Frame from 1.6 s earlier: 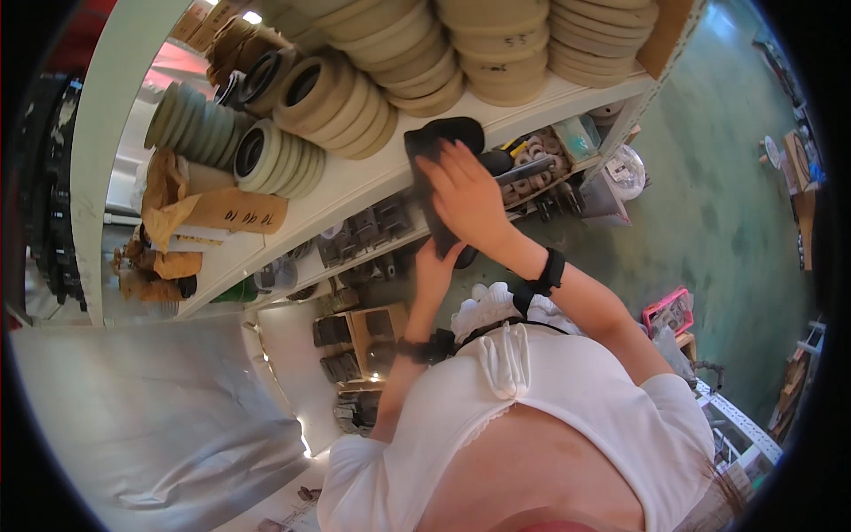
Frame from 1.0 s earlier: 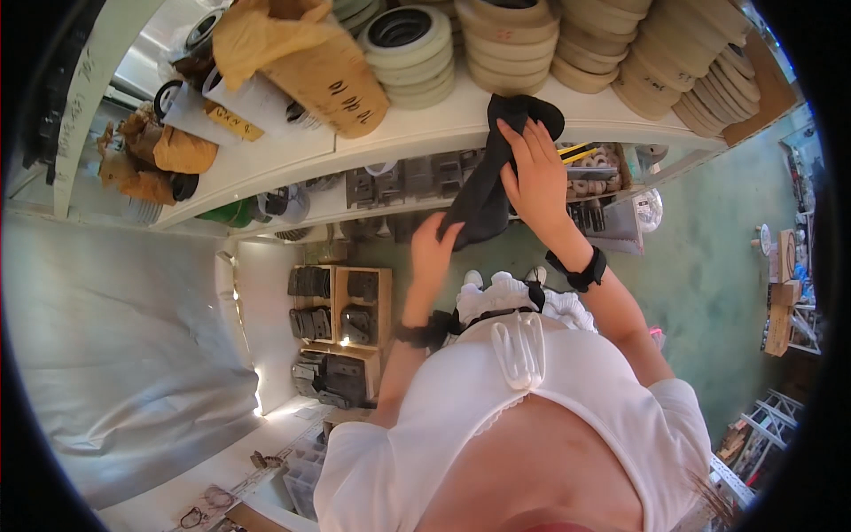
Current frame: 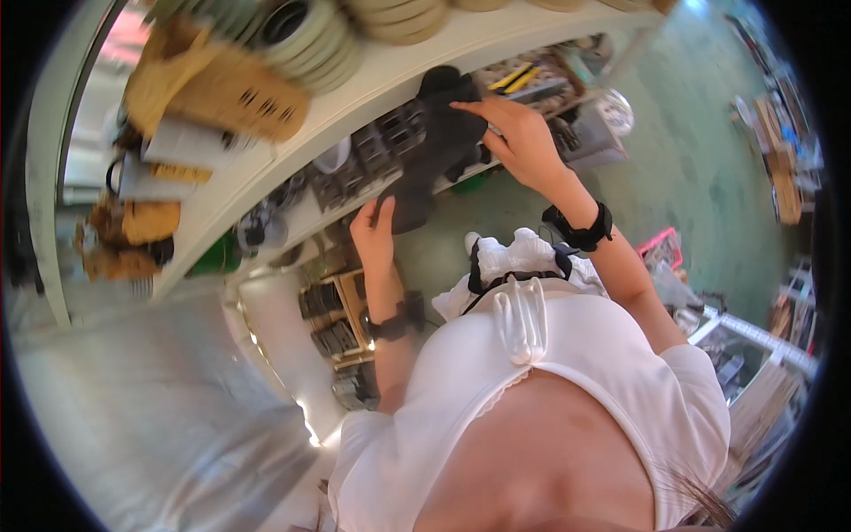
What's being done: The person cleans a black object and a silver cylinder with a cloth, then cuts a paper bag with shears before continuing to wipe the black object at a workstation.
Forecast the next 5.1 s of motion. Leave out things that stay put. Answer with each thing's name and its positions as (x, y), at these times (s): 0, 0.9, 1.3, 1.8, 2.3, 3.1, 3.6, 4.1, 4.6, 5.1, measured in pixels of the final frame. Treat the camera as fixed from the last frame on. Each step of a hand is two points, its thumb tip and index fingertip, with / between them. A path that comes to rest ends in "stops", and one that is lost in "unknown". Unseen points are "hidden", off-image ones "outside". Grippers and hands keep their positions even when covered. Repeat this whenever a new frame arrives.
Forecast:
black cloth: (439, 144) (700, 248) (727, 207) (726, 209) (774, 202) (782, 224) (782, 230) (800, 228) (800, 254) (808, 267)
left hand: (391, 202)/(387, 205) (673, 209)/(674, 203) (707, 161)/(710, 160) (713, 164)/(713, 160) (748, 175)/(749, 173) (778, 219)/(778, 221) (782, 214)/(784, 214) (801, 222)/(804, 223) (803, 239)/(805, 240) (802, 251)/(804, 252)
right hand: (494, 135)/(462, 105) (716, 265)/(726, 259) (738, 233)/(744, 228) (744, 227)/(748, 223) (774, 215)/(788, 213) (785, 236)/(792, 233) (783, 238)/(787, 240) (792, 234)/(792, 234) (798, 268)/(799, 271) (810, 276)/(813, 277)

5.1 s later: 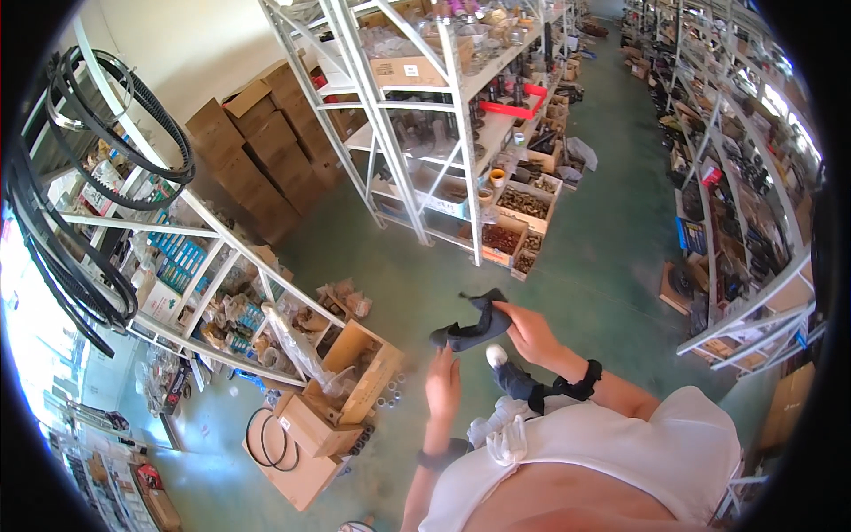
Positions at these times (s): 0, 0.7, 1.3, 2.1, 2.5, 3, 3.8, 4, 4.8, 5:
black cloth: (476, 327) (390, 226) (354, 168) (328, 134) (353, 130) (356, 143) (383, 101) (385, 100) (421, 68) (434, 61)
left hand: (457, 364)/(447, 348) (386, 276)/(367, 259) (334, 205)/(329, 199) (303, 166)/(302, 164) (332, 140)/(334, 138) (346, 142)/(351, 140) (363, 110)/(367, 111) (369, 105)/(374, 106) (405, 70)/(409, 70) (421, 59)/(425, 59)
right hand: (506, 326)/(493, 304) (404, 221)/(395, 198) (368, 169)/(365, 150) (327, 147)/(331, 121) (355, 136)/(357, 124) (362, 153)/(362, 137) (388, 108)/(392, 89) (394, 107)/(396, 88) (434, 71)/(440, 56) (446, 65)/(455, 53)

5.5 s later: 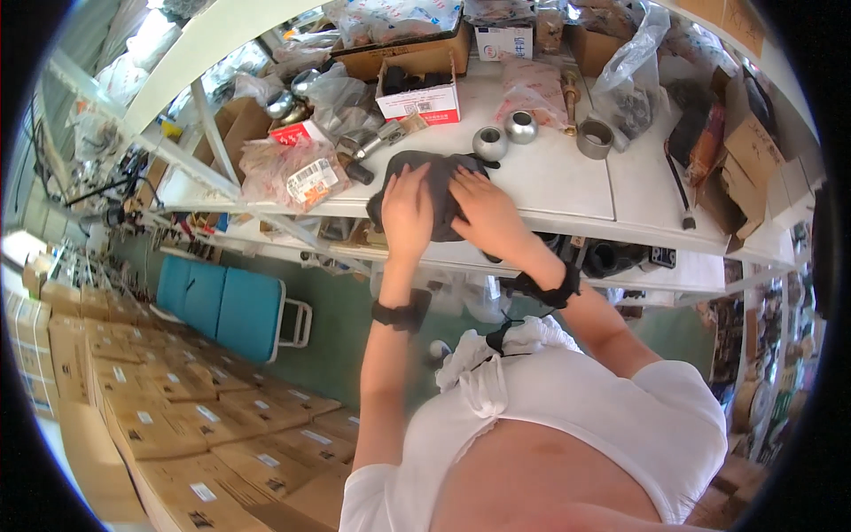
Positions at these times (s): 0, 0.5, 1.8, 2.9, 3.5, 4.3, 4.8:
black cloth: (436, 189) (450, 198) (518, 209) (531, 201) (531, 206) (459, 189) (615, 204)
silver metal ball with a hole: (489, 142) (489, 142) (489, 142) (489, 142) (489, 142) (451, 140) (449, 139)
left hand: (421, 186)/(425, 168) (430, 195)/(423, 177) (520, 217)/(520, 191) (516, 231)/(522, 185) (511, 214)/(504, 177) (450, 219)/(452, 182) (599, 235)/(616, 190)
right hand: (457, 214)/(450, 172) (445, 165)/(445, 139) (533, 233)/(545, 204) (542, 209)/(546, 170) (529, 162)/(542, 138) (458, 213)/(468, 179) (625, 212)/(639, 189)

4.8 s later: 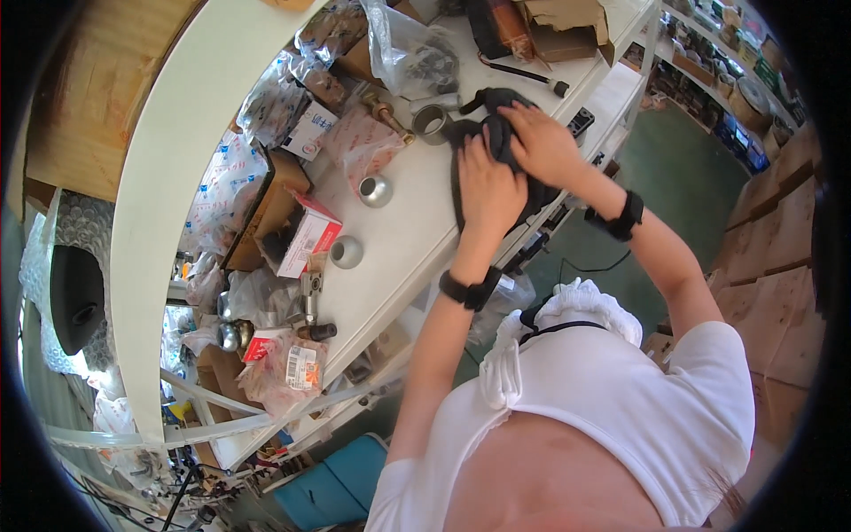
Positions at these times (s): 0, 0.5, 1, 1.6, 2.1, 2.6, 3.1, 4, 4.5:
black cloth: (500, 144) (492, 145) (408, 250) (528, 129) (423, 273) (401, 304) (419, 331) (435, 426) (432, 501)
left hand: (516, 178)/(490, 135) (513, 174)/(473, 143) (432, 255)/(410, 255) (539, 153)/(524, 121) (439, 293)/(414, 270) (439, 325)/(409, 310) (450, 342)/(437, 335) (451, 430)/(440, 433) (441, 493)/(435, 492)
right hand: (513, 140)/(502, 112) (505, 144)/(491, 117) (430, 262)/(419, 241) (541, 120)/(536, 104) (444, 269)/(419, 251) (409, 300)/(389, 299) (429, 322)/(413, 324) (420, 419)/(415, 427) (422, 490)/(413, 502)

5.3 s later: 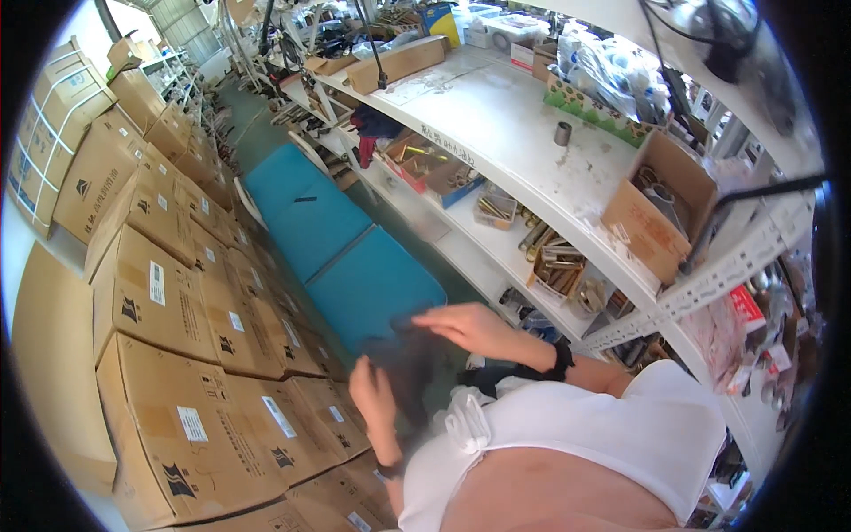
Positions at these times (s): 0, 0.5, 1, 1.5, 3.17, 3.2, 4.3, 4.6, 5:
black cloth: (406, 366) (480, 140) (507, 151) (509, 146) (467, 241) (465, 253) (487, 261) (490, 260) (488, 247)
left hand: (377, 369)/(367, 356) (455, 147)/(450, 131) (500, 148)/(510, 139) (499, 141)/(499, 137) (456, 232)/(463, 223) (457, 241)/(463, 233) (497, 250)/(501, 242) (496, 250)/(500, 237) (479, 259)/(483, 244)
right hand: (437, 336)/(420, 323) (477, 183)/(501, 149) (492, 196)/(508, 180) (495, 187)/(507, 169) (466, 257)/(475, 249) (466, 266)/(476, 259) (510, 250)/(524, 236) (518, 243)/(528, 231) (499, 252)/(509, 241)

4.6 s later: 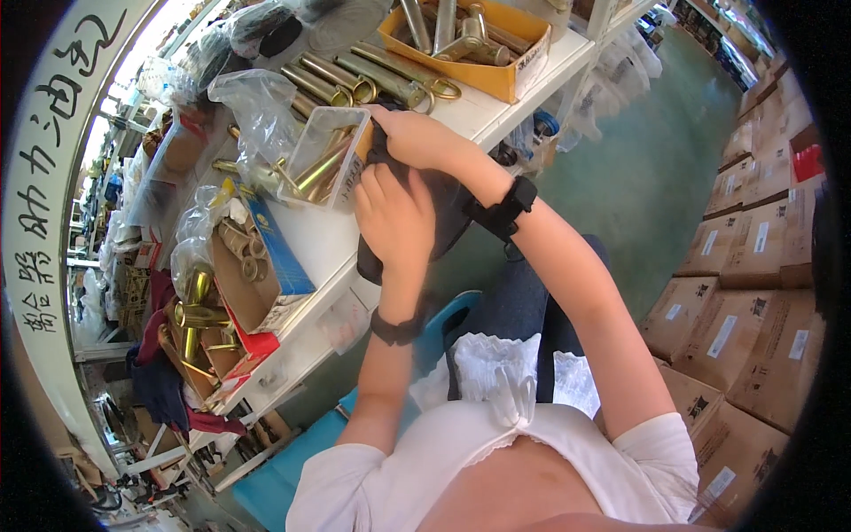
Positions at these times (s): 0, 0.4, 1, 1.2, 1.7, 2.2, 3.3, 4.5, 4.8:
black cloth: (425, 197) (403, 196) (408, 204) (416, 208) (417, 202) (424, 201) (427, 220) (422, 200) (439, 254)
clear plastic box of brass pins: (326, 160) (327, 164) (328, 174) (331, 179) (324, 176) (325, 175) (327, 182) (325, 157) (325, 157)
left hand: (411, 177)/(384, 168) (424, 218)/(395, 207) (415, 200)/(390, 199) (421, 209)/(395, 203) (418, 187)/(391, 192) (418, 179)/(395, 193) (417, 215)/(399, 221) (439, 224)/(417, 218) (450, 278)/(434, 279)
right hand: (394, 140)/(373, 120) (418, 171)/(394, 148) (404, 165)/(384, 148) (426, 177)/(401, 157) (397, 157)/(369, 138) (386, 131)/(379, 102) (396, 157)/(392, 128) (399, 157)/(408, 139) (429, 205)/(430, 178)

